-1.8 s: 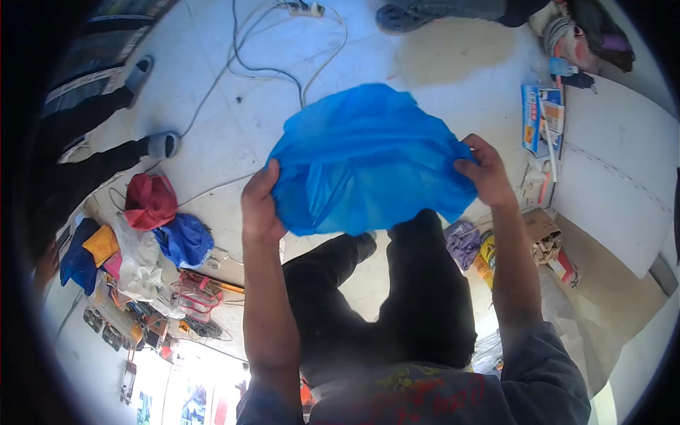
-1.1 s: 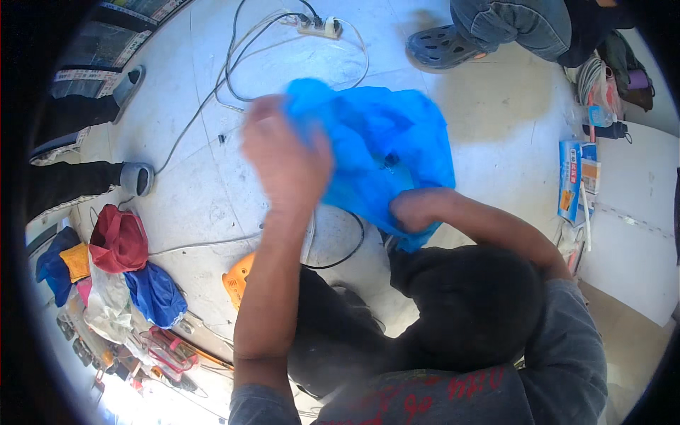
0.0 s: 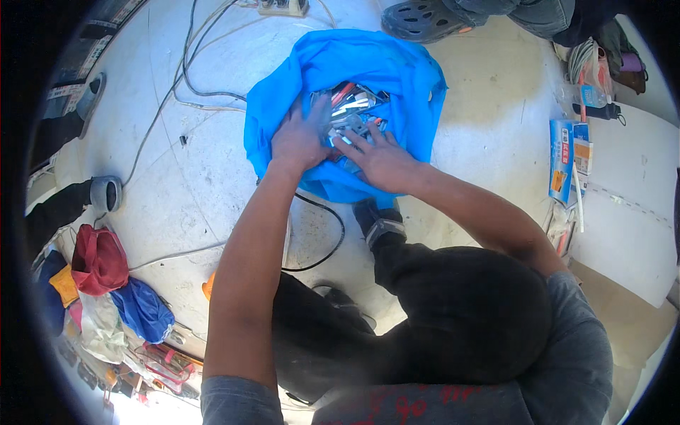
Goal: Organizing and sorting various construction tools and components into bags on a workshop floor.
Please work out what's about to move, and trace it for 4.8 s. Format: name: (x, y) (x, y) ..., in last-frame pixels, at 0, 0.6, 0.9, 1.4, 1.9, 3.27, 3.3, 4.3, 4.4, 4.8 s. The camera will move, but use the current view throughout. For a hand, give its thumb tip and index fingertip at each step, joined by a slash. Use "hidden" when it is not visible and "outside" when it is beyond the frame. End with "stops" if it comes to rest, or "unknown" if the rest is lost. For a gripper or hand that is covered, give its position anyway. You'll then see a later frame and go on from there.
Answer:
blue fabric bag: (346, 115) (338, 118) (330, 116) (328, 116) (318, 133) (316, 132) (316, 131) (289, 162) stops
long metal driver bit: hidden hidden hidden hidden (303, 25) hidden hidden hidden hidden outside
left hand: (331, 152)/(321, 93) (320, 162)/(316, 125) (308, 164)/(296, 112) (302, 161)/(292, 121) (323, 196)/(307, 150) (310, 189)/(277, 141) (308, 191)/(275, 144) (223, 289)/(202, 238) unknown
right hand: (361, 171)/(341, 137) (364, 116)/(353, 104) (366, 117)/(352, 86) (349, 106)/(349, 104) (359, 45)/(356, 52) unknown

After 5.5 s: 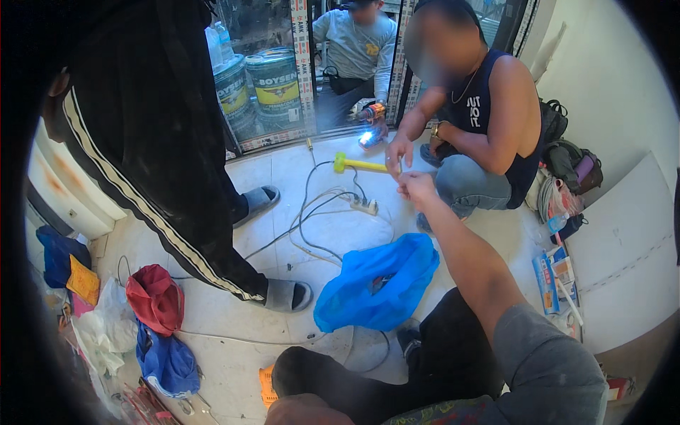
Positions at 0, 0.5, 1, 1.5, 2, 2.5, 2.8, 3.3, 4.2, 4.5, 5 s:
blue fabric bag: (376, 284) (376, 284) (376, 284) (376, 284) (376, 284) (376, 284) (376, 284) (389, 278) (393, 270) (391, 278) (386, 276)
long metal driver bit: (402, 168) (397, 152) (387, 124) (367, 71) (367, 71) (367, 71) (367, 71) hidden hidden hidden hidden
right hand: (399, 178)/(398, 178) (391, 187)/(390, 184) (376, 290)/(370, 276) (372, 291)/(368, 274) (375, 291)/(368, 275) (372, 292)/(363, 276) (371, 297)/(363, 280) (396, 267)/(392, 265) (411, 263)/(411, 247) (412, 281)/(402, 268) (413, 272)/(406, 265)

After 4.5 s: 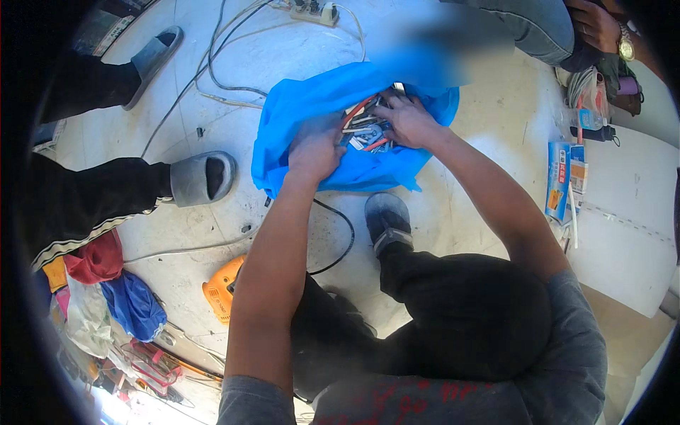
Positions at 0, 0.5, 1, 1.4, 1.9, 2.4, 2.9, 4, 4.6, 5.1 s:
blue fabric bag: (356, 125) (348, 123) (352, 119) (347, 115) (343, 128) (336, 153) (339, 147) (342, 138) (344, 139) (348, 144)
small metal bit: hidden hidden hidden hidden (352, 109) (346, 53) hidden hidden hidden hidden
left hand: (341, 152)/(341, 119) (333, 119)/(329, 104) (339, 127)/(331, 105) (325, 99)/(326, 96) (346, 127)/(349, 99) (341, 166)/(340, 134) (317, 109)/(310, 107) (344, 169)/(333, 146) (344, 179)/(337, 150) (334, 174)/(322, 144)
right hand: (390, 131)/(374, 109) (393, 118)/(381, 106) (373, 119)/(370, 115) (361, 123)/(361, 120) (366, 106)/(364, 97) (349, 55)/(348, 48) (375, 130)/(366, 119) (361, 132)/(363, 86) (377, 160)/(373, 143) (391, 154)/(390, 139)

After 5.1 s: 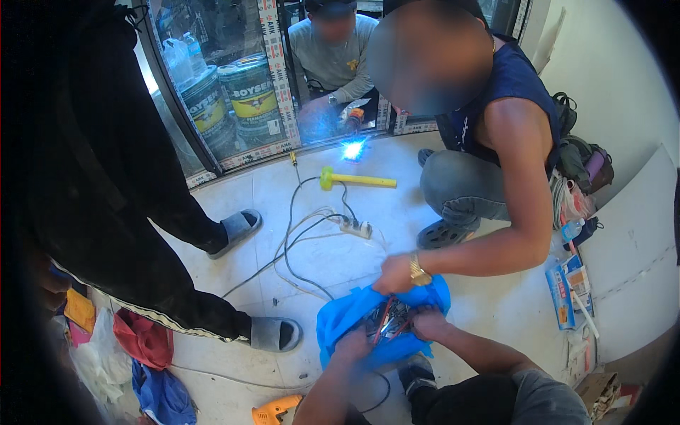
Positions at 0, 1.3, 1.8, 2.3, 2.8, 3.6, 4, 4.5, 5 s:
left hand: (374, 341)/(364, 321) (374, 337)/(371, 316) (362, 328)/(362, 307) (365, 331)/(367, 321) (383, 329)/(392, 310) (355, 304)/(347, 295) (362, 306)/(352, 296) (363, 304)/(355, 294) (358, 293)/(362, 293)
right hand: (415, 325)/(414, 314) (419, 333)/(410, 322) (422, 329)/(414, 314) (408, 335)/(406, 328) (403, 329)/(399, 316) (401, 301)/(401, 296) (404, 303)/(400, 297) (406, 306)/(402, 302) (437, 307)/(436, 310)

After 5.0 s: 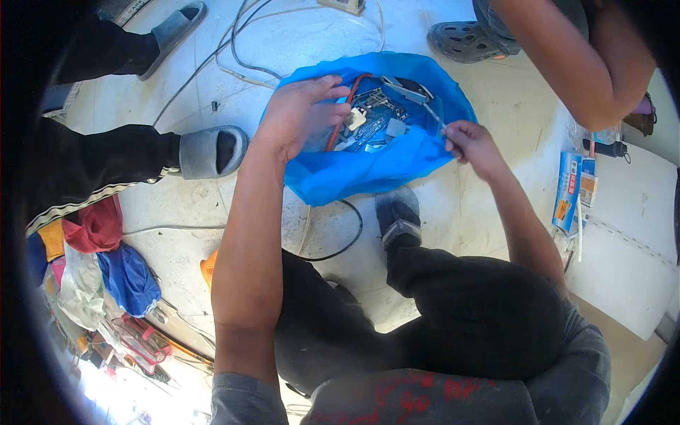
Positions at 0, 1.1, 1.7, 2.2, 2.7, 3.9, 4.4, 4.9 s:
blue fabric bag: (370, 123) (373, 130) (373, 134) (370, 134) (370, 131) (353, 130) stops
translucent plastic packet: hidden hidden hidden hidden hidden (348, 115) (406, 47) (369, 61)
thin metal drill bit: hidden hidden hidden hidden hidden hidden (306, 128) (330, 87)
left hand: (333, 80)/(340, 83) (329, 150)/(315, 132) (336, 154)/(333, 132) (303, 126)/(298, 121) (337, 151)/(337, 125) (310, 109)/(316, 119) (319, 133)/(314, 143) (365, 87)/(354, 71)
right hand: (447, 130)/(444, 134) (409, 169)/(404, 153) (420, 179)/(419, 171) (415, 177)/(413, 161) (401, 178)/(396, 167) (354, 140)/(345, 124) (424, 49)/(401, 35) (393, 40)/(354, 51)

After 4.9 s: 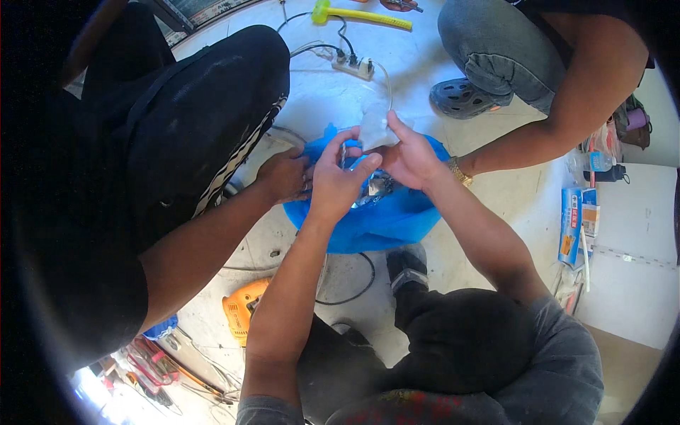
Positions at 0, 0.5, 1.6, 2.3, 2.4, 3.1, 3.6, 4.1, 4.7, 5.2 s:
translucent plastic packet: (376, 127) (379, 137) (383, 141) (388, 190) (388, 190) (366, 185) (371, 185) (370, 187) (348, 206) (340, 172)
thin metal drill bit: (343, 155) (339, 153) (340, 158) hidden hidden hidden hidden (346, 192) (333, 192) (323, 191)
left hand: (371, 155)/(363, 140) (361, 154)/(359, 150) (362, 160)/(362, 155) (349, 252)/(347, 250) (336, 251)/(334, 248) (363, 200)/(364, 193) (370, 197)/(368, 194) (369, 202)/(362, 196) (337, 224)/(324, 227) (323, 206)/(306, 192)
right hand: (394, 110)/(362, 121) (388, 123)/(368, 127) (391, 141)/(383, 129) (347, 215)/(340, 206) (341, 215)/(336, 206) (382, 197)/(378, 183) (386, 187)/(379, 178) (387, 188)/(382, 185) (352, 197)/(343, 186) (345, 163)/(342, 169)

